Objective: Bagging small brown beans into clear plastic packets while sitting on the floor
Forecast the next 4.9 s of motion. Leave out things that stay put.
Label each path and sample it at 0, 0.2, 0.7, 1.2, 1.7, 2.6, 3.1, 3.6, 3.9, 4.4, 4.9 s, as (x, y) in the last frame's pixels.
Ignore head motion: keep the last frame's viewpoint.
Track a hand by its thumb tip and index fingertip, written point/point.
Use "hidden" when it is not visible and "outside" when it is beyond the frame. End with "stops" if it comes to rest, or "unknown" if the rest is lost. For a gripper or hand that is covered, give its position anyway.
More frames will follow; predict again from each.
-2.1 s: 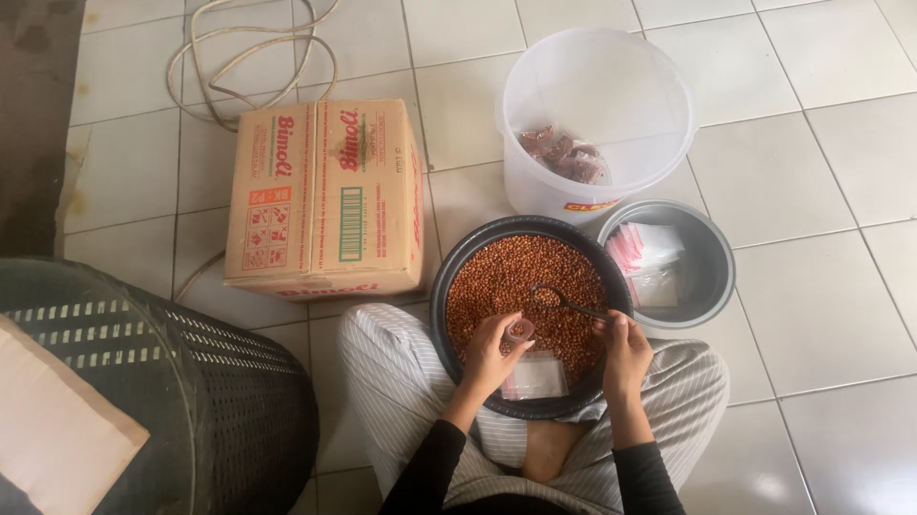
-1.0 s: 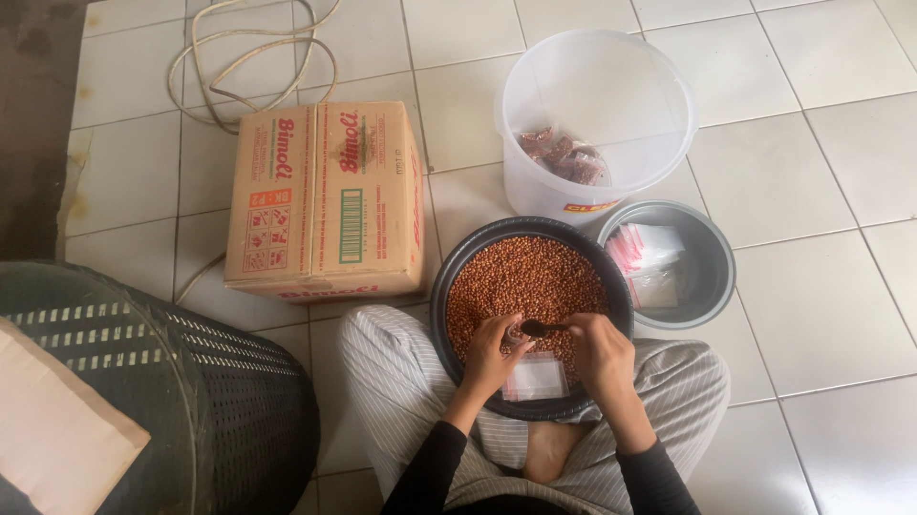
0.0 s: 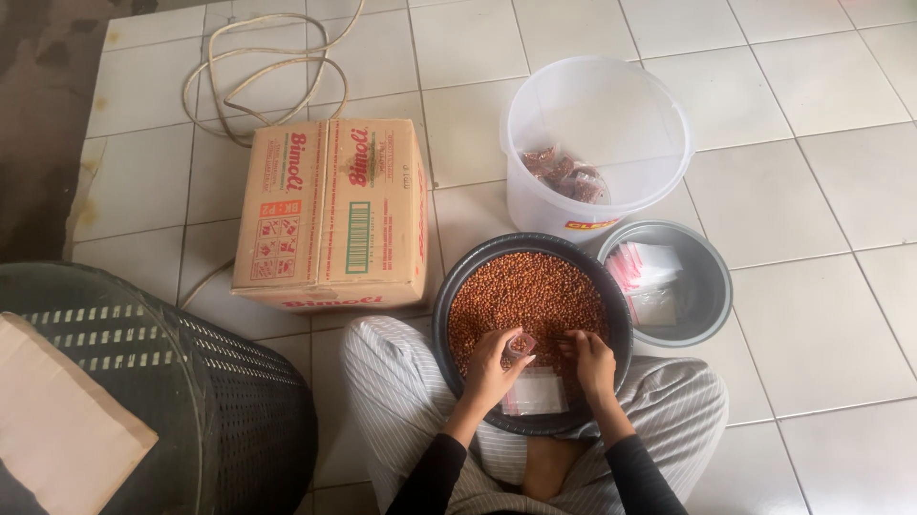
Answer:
small black spoon: (559, 336) (564, 339) (568, 324) (568, 319) (565, 329) (534, 350) (536, 361) (535, 364) (559, 343) (549, 344) (547, 340)
left hand: (532, 357)/(522, 329) (532, 358)/(522, 329) (532, 358)/(521, 329) (531, 358)/(522, 329) (531, 358)/(521, 330) (527, 356)/(519, 329) (526, 356)/(519, 337) (528, 355)/(522, 332) (527, 354)/(523, 345) (522, 349)/(518, 346) (500, 332)/(502, 326)
right hand: (577, 331)/(567, 333) (589, 330)/(576, 333) (604, 330)/(591, 326) (613, 329)/(598, 325) (617, 328)/(598, 327) (533, 353)/(535, 357) (556, 363)/(548, 365) (559, 371)/(550, 371) (587, 364)/(579, 357) (551, 341)/(552, 342) (560, 338)/(565, 325)

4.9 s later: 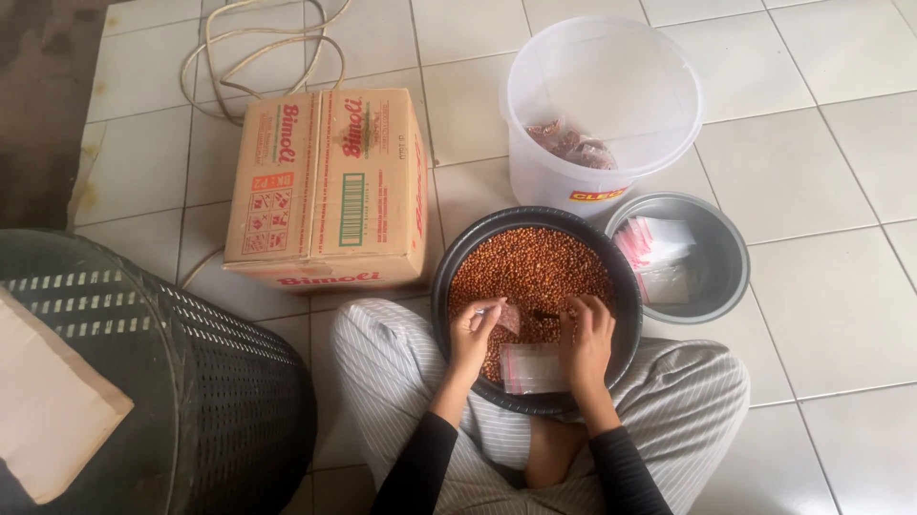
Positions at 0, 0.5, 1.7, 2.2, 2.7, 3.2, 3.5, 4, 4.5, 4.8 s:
small black spoon: (550, 315) (559, 296) stops
small clear plastic packet: (504, 318) (517, 319) (523, 328) (524, 330) (523, 330) (520, 321) (544, 259) (619, 82) (603, 101) (573, 134)
left hand: (500, 308)/(502, 302) (537, 331)/(512, 283) (523, 323)/(522, 306) (518, 315)/(522, 310) (517, 317)/(513, 305) (499, 309)/(492, 294) (531, 284)/(520, 260) (602, 132)/(609, 91) (604, 137)/(611, 109) (590, 205)/(597, 177)
right hand: (564, 313)/(569, 299) (515, 332)/(526, 308) (528, 319)/(532, 309) (533, 317)/(532, 316) (535, 321)/(534, 321) (510, 331)/(529, 314) (544, 281)/(572, 255) (616, 131)/(632, 99) (605, 140)/(609, 109) (593, 202)/(595, 177)

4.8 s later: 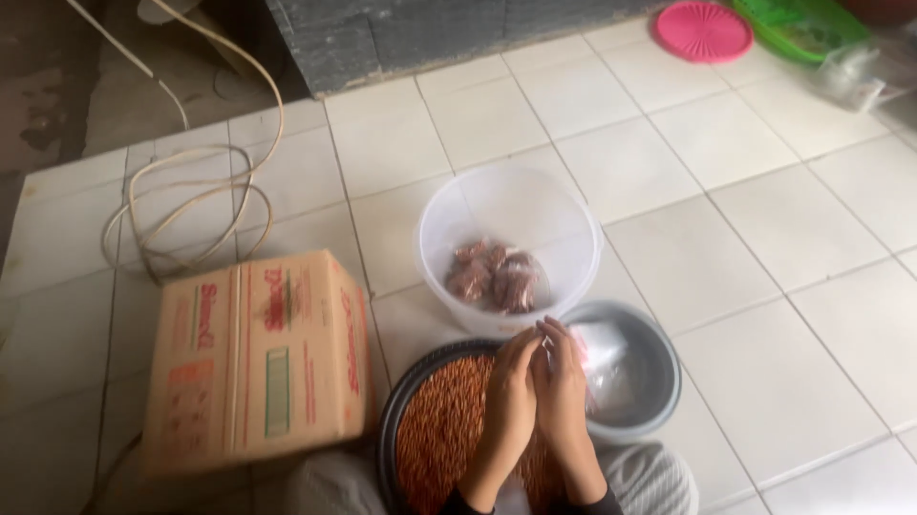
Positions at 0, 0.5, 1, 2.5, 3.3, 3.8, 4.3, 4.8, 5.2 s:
small clear plastic packet: hidden (495, 483) (498, 487) outside outside outside outside outside outside
left hand: (538, 359)/(541, 332) (489, 507)/(482, 471) (485, 497)/(484, 466) outside outside outside outside outside outside
right hand: (541, 352)/(542, 325) (507, 495)/(506, 460) (501, 482)/(506, 471) outside outside outside outside outside outside

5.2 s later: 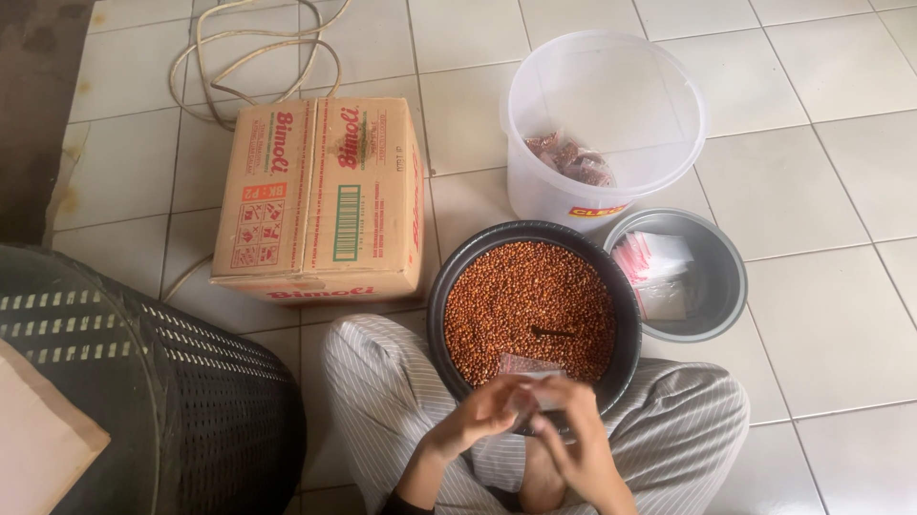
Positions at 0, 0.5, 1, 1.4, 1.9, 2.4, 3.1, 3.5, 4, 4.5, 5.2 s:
small black spoon: (552, 332) (552, 324) (555, 315) (551, 321) (568, 335) (570, 339) (540, 352) (577, 318) (561, 338) (565, 331) (567, 330)
small clear plastic packet: (519, 405) (489, 344) (494, 333) (486, 333) (492, 340) (498, 345) (504, 351) (502, 340) stops
left hand: (517, 420)/(544, 387) (504, 354)/(492, 324) (516, 336)/(497, 316) (507, 336)/(482, 309) (513, 344)/(485, 312) (518, 352)/(499, 321) (526, 359)/(513, 327) (516, 347)/(504, 317) (512, 344)/(499, 316) (513, 344)/(496, 313) (518, 348)/(501, 316)
right hand: (533, 423)/(533, 392) (567, 325)/(561, 320) (564, 310)/(556, 310) (563, 314)/(553, 313) (591, 338)/(582, 332) (604, 342)/(594, 338) (552, 359)/(548, 353) (603, 330)/(594, 322) (575, 332)/(563, 334) (591, 329)/(578, 326) (602, 334)/(586, 329)

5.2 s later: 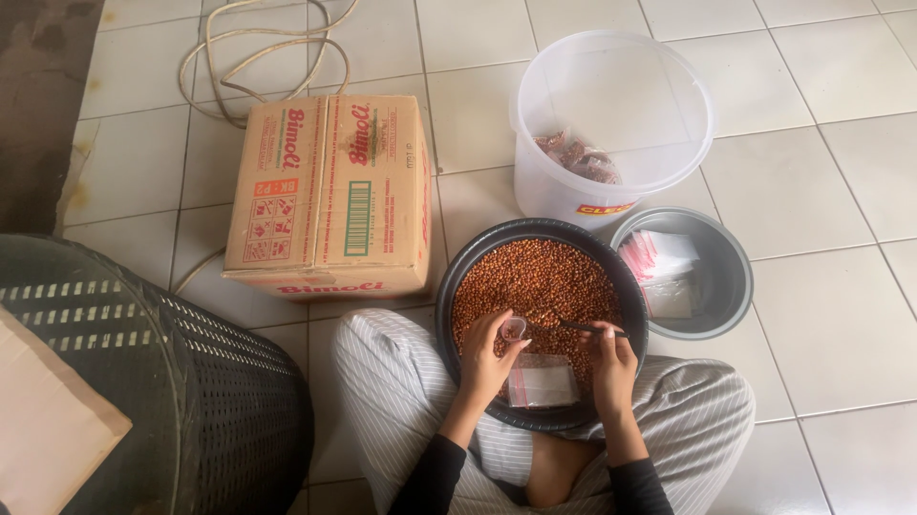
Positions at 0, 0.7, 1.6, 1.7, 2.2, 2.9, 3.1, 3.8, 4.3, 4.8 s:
small black spoon: (576, 325) (576, 330) (570, 331) (571, 330) (584, 330) (577, 329) (602, 322) (558, 330) (570, 323) (567, 317)
right hand: (610, 329)/(594, 324) (607, 331)/(588, 329) (600, 330)/(582, 327) (603, 330)/(582, 327) (615, 333)/(597, 330) (611, 332)/(593, 328) (636, 334)/(621, 325) (577, 327)/(565, 326) (594, 326)/(581, 324) (599, 326)/(590, 320)

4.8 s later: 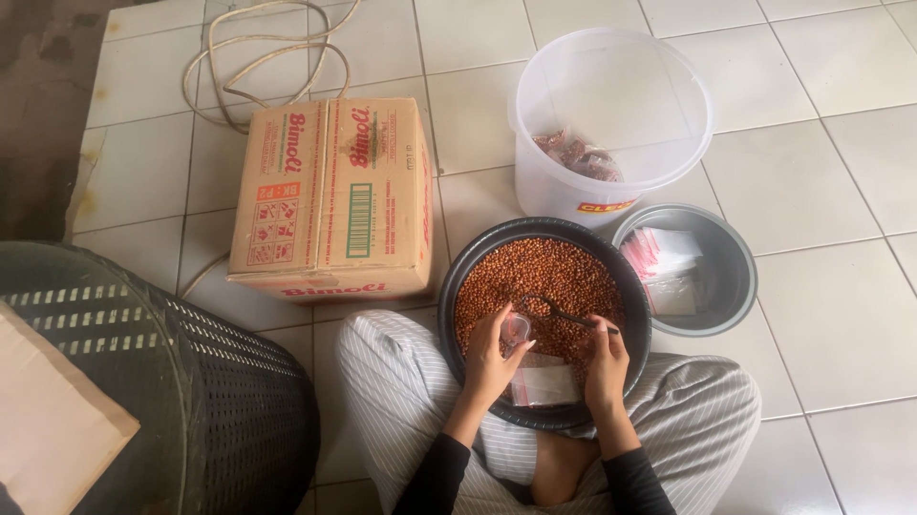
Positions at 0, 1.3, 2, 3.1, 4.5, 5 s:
small black spoon: (569, 316) (583, 302) (569, 318) (572, 310) (571, 319) (548, 322)
right hand: (601, 324)/(592, 319) (613, 309)/(605, 303) (589, 315)/(577, 314) (608, 319)/(597, 316) (606, 315)/(592, 314) (561, 330)/(555, 327)

